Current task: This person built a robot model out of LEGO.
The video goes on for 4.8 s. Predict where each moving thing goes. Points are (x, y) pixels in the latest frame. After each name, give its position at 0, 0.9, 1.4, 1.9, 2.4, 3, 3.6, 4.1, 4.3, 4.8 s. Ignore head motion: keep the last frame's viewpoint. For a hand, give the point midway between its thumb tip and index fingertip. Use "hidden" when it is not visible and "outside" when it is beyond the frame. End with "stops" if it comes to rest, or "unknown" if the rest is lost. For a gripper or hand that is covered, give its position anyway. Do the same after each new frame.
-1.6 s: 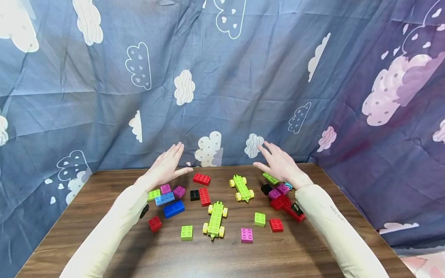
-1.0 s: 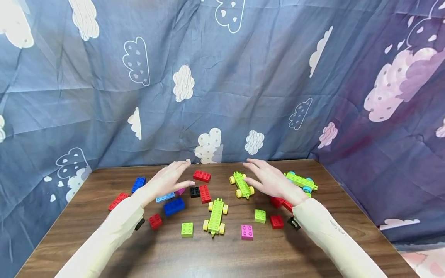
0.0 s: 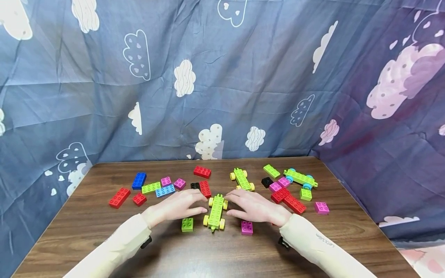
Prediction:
left hand: (214, 208) (215, 221) (216, 223) (216, 226) (216, 228) (217, 229) (214, 215) (194, 184) (189, 181) (188, 183)
right hand: (233, 206) (231, 210) (230, 213) (230, 215) stops

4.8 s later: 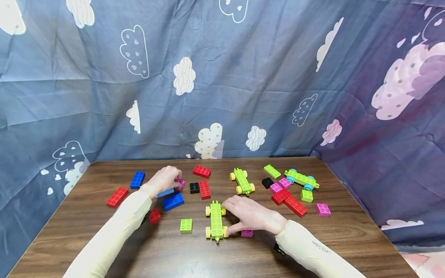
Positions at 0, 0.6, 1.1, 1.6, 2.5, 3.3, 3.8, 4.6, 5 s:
pink square brick: (180, 185) (181, 183) (181, 181) (183, 181) (188, 180) (195, 187) (199, 193) (208, 203) (210, 207)
left hand: (187, 184) (188, 183) (189, 184) (188, 183) (194, 181) (201, 188) (206, 194) (214, 204) (217, 207)

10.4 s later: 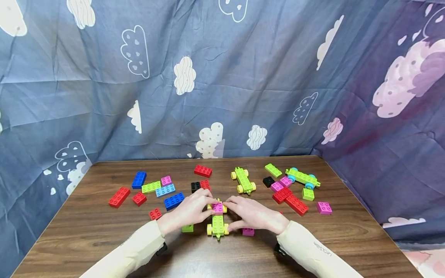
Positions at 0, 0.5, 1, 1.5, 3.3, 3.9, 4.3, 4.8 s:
left hand: (224, 208) (223, 208) (223, 207) (222, 208) (222, 208) (222, 206) (207, 193) (173, 181)

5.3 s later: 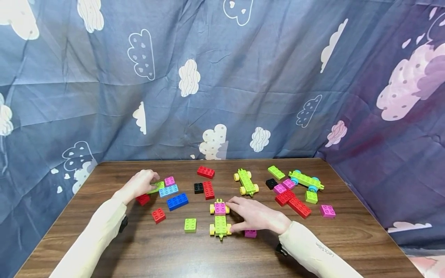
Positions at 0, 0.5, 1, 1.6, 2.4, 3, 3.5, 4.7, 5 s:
lime green rectangular brick: (156, 187) (157, 186) (157, 186) (156, 183) (161, 180) (174, 183) (186, 191) (211, 206) (214, 207)
left hand: (165, 184) (165, 187) (165, 187) (163, 183) (171, 180) (183, 184) (195, 191) (220, 206) (224, 207)

